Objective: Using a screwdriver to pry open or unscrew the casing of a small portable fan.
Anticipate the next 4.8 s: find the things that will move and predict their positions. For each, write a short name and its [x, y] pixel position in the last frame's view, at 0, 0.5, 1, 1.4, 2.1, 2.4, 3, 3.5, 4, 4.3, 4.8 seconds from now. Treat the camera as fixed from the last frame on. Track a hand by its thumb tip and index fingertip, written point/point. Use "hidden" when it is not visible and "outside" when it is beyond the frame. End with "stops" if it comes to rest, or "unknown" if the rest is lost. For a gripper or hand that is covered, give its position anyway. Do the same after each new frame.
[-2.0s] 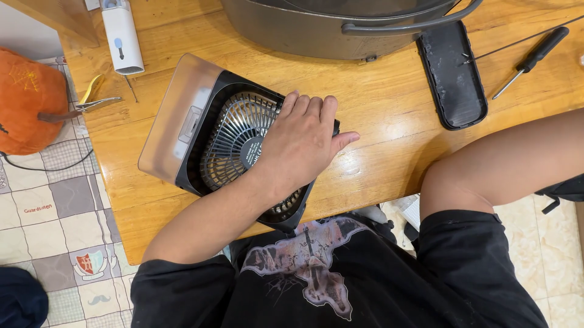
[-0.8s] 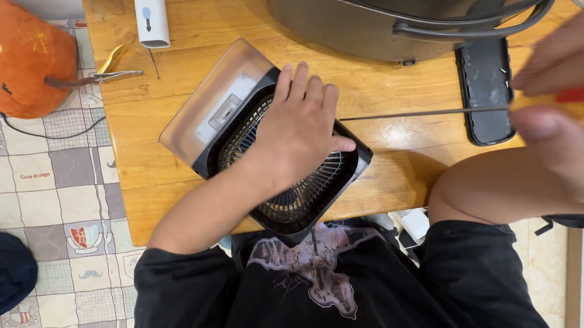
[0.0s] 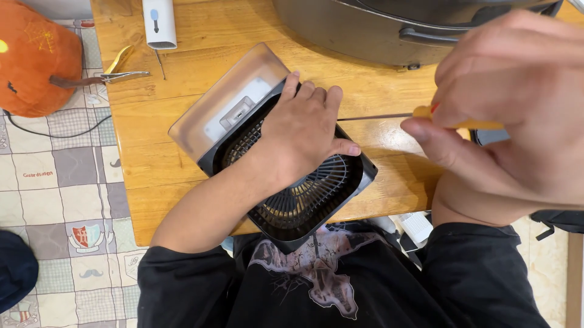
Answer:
long screwdriver with yellow and red handle: [422, 113] [411, 128] [416, 130] [401, 125] [405, 137] [403, 133] [406, 122] [400, 132] [401, 126] [404, 124] [403, 120]
left hand: [365, 151]/[334, 100] [372, 144]/[343, 111] [367, 135]/[343, 121] [367, 133]/[341, 121] [367, 136]/[335, 124] [367, 136]/[337, 121] stops
right hand: [405, 123]/[448, 140] [392, 132]/[432, 144] [407, 122]/[404, 137] [373, 156]/[395, 126] [370, 142]/[410, 110] [386, 140]/[412, 141] [390, 122]/[416, 133] [394, 133]/[420, 149] [370, 137]/[416, 141] [398, 128]/[421, 136] [389, 129]/[421, 136]

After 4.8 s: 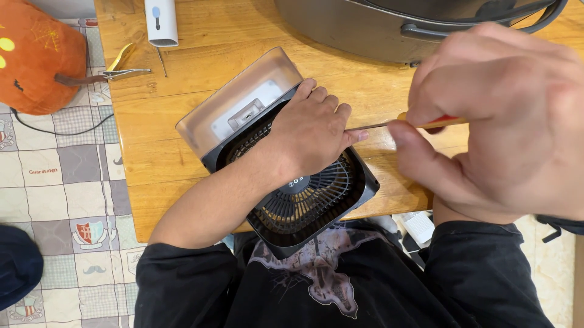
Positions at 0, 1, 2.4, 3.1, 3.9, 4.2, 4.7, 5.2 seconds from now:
long screwdriver with yellow and red handle: [404, 118] [406, 128] [400, 125] [402, 128] [404, 129] stops
left hand: [366, 134]/[339, 118] [366, 135]/[339, 120] [363, 134]/[337, 138] stops
right hand: [389, 127]/[422, 133] [375, 124]/[438, 151] [382, 128]/[417, 155] [368, 135]/[445, 148] [374, 135]/[427, 144] [395, 129]/[423, 153] [390, 130]/[424, 151] [373, 144]/[427, 148]

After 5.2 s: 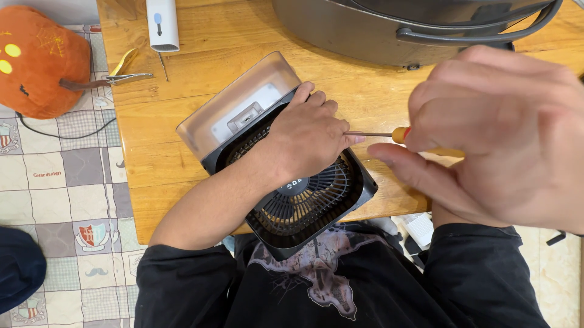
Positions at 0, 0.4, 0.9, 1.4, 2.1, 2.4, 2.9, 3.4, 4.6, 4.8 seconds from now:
long screwdriver with yellow and red handle: [401, 135] [396, 136] [399, 135] [396, 136] [401, 135] [402, 134] [400, 134] [402, 135] [398, 136] [356, 131]
right hand: [369, 147]/[422, 151] [379, 139]/[412, 158] [368, 142]/[429, 162] [367, 147]/[422, 159] [384, 135]/[413, 162] [372, 141]/[428, 165] [377, 137]/[424, 165] [378, 135]/[419, 163] [381, 140]/[411, 157] [360, 138]/[406, 152]

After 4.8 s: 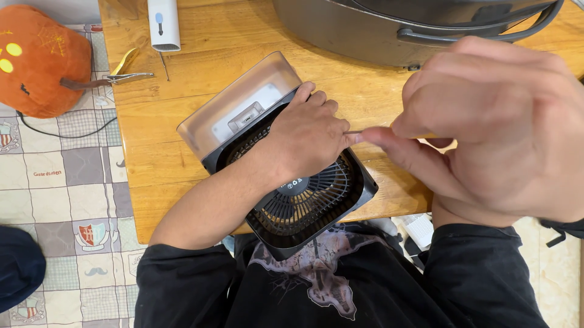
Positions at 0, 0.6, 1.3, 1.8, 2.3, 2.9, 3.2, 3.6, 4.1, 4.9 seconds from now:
long screwdriver with yellow and red handle: [358, 132] [384, 130] [396, 133] [397, 136] [398, 134] [400, 131] [400, 135] stops
left hand: [361, 136]/[337, 143] [364, 138]/[337, 132] stops
right hand: [362, 139]/[407, 152] [383, 131]/[400, 143] [366, 146]/[414, 152] [368, 151]/[435, 160] [367, 144]/[435, 160] [384, 130]/[416, 159] [375, 140]/[426, 161] [375, 146]/[422, 156] [366, 145]/[430, 159] [392, 138]/[418, 159]

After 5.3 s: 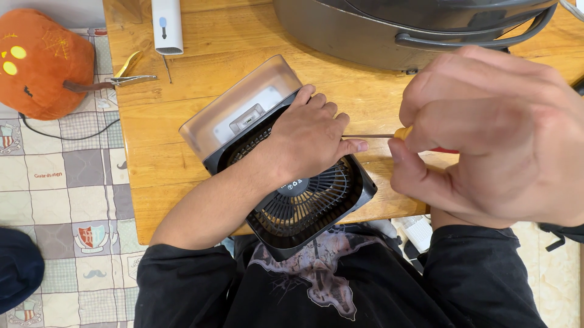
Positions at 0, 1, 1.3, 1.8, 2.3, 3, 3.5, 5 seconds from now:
long screwdriver with yellow and red handle: [403, 135] [419, 139] [434, 138] [444, 140] [409, 135] [439, 136] [451, 137] [443, 135]
left hand: [367, 145]/[335, 132] [370, 156]/[335, 131] stops
right hand: [390, 135]/[417, 157] [404, 151]/[468, 163] [416, 160]/[470, 163] [438, 165]/[505, 160] [391, 137]/[426, 163] [428, 159]/[466, 158] [443, 160]/[494, 147] [437, 157]/[491, 160]

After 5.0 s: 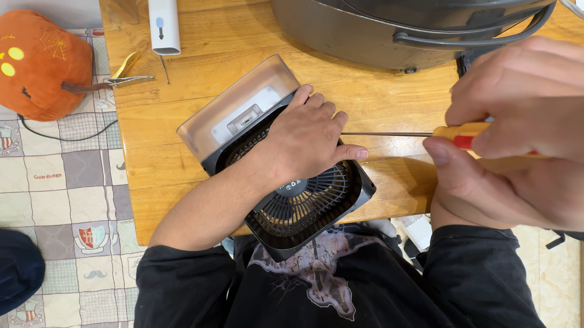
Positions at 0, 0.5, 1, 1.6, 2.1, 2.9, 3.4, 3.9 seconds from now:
long screwdriver with yellow and red handle: [442, 134] [413, 128] [429, 132] [420, 129] [416, 129] [438, 127] [446, 129] [454, 130]
right hand: [435, 156]/[490, 159] [392, 137]/[439, 146] [409, 144]/[462, 148] [401, 138]/[448, 153] [394, 139]/[439, 152] [423, 146]/[477, 137] [437, 150]/[494, 135] [448, 149]/[509, 141]

